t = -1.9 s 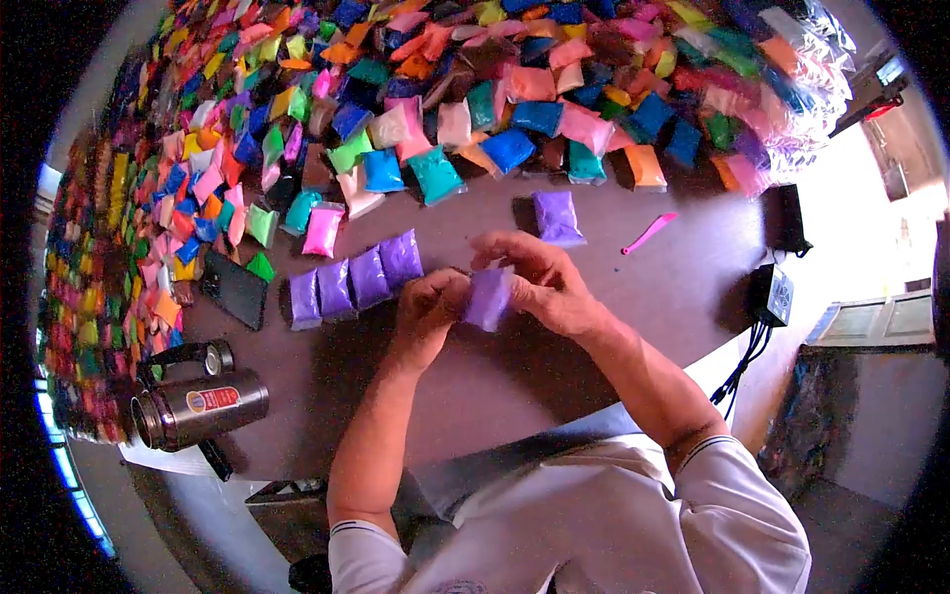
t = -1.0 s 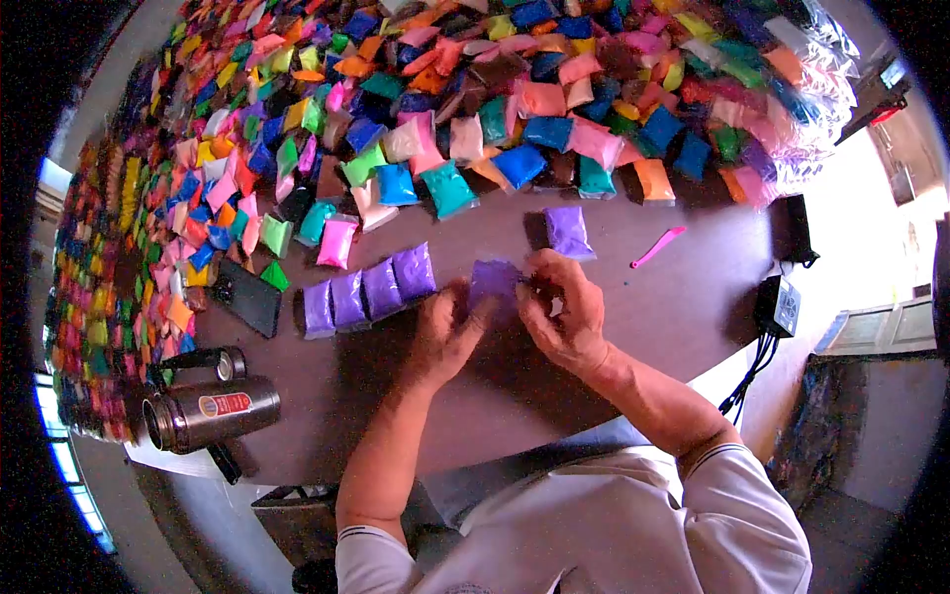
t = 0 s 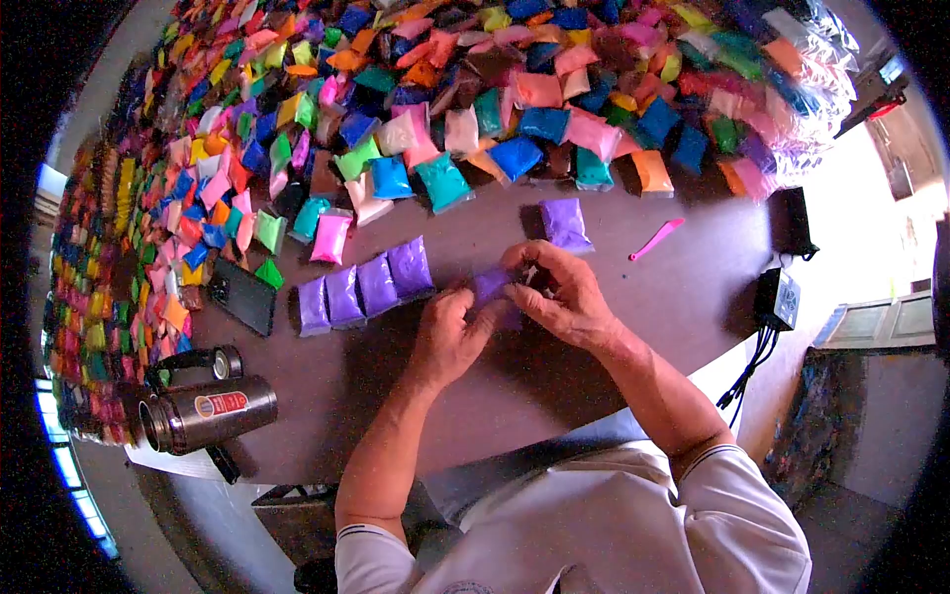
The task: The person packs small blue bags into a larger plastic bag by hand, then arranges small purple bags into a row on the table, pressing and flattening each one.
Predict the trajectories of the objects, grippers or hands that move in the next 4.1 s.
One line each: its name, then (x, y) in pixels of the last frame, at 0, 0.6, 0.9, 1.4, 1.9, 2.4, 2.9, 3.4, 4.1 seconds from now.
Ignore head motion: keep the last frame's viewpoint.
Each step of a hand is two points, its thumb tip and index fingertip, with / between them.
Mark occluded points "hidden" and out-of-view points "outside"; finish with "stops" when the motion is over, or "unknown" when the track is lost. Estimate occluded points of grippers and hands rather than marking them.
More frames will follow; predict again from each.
small purple bag: (496, 293) (501, 310) (505, 316) (508, 316) (510, 316) (514, 316) stops
left hand: (503, 308)/(493, 296) (516, 323)/(505, 308) (517, 328)/(504, 314) (507, 321)/(497, 305) (516, 323)/(494, 312) (511, 315)/(495, 312) (512, 314)/(494, 308) (512, 318)/(495, 314) (519, 318)/(499, 314)
right hand: (511, 295)/(512, 269) (523, 312)/(517, 290) (522, 314)/(516, 296) (521, 317)/(512, 295) (524, 311)/(518, 294) (531, 299)/(525, 292) (527, 294)/(520, 288) (526, 296)/(521, 291) (529, 303)/(526, 291)

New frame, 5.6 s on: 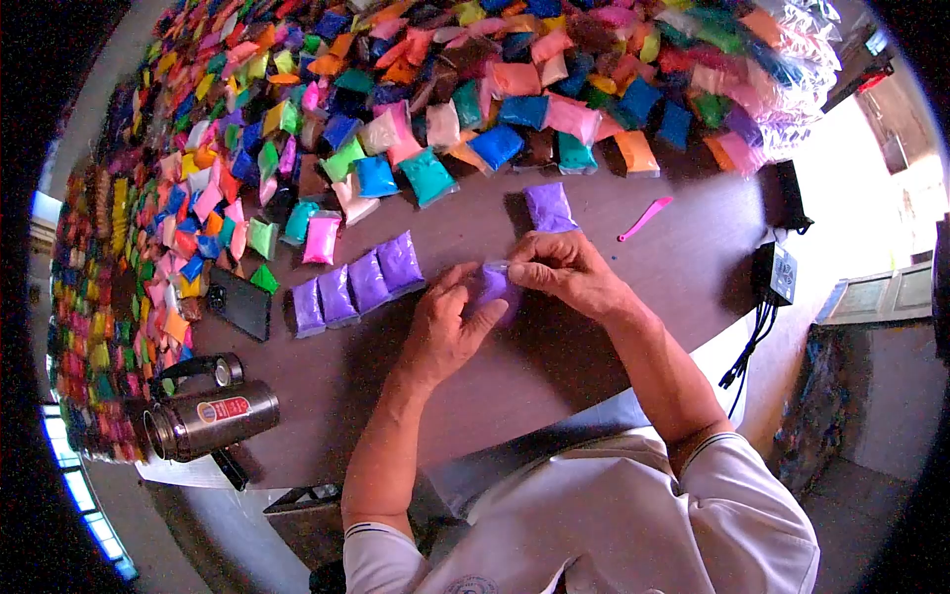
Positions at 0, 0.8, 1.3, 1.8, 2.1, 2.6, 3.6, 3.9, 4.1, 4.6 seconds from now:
small purple bag: (496, 293) (515, 303) (485, 280) (509, 262) (466, 226) (442, 246) stops
small purple bag: (549, 208) (549, 208) (549, 208) (549, 208) (549, 208) (534, 233) (501, 289) (505, 292) (509, 295) (517, 292)
left hand: (505, 302)/(490, 282) (493, 291)/(480, 296) (496, 299)/(475, 308) (504, 312)/(484, 309) (514, 316)/(499, 307) (519, 330)/(500, 326) (510, 310)/(506, 303) (518, 312)/(513, 294) (516, 317)/(508, 301) (513, 312)/(505, 303)
right hand: (509, 276)/(506, 278) (513, 293)/(509, 281) (508, 285)/(504, 273) (507, 255)/(500, 258) (464, 229)/(468, 216) (491, 206)/(493, 186) (521, 306)/(526, 294) (517, 291)/(512, 287) stops

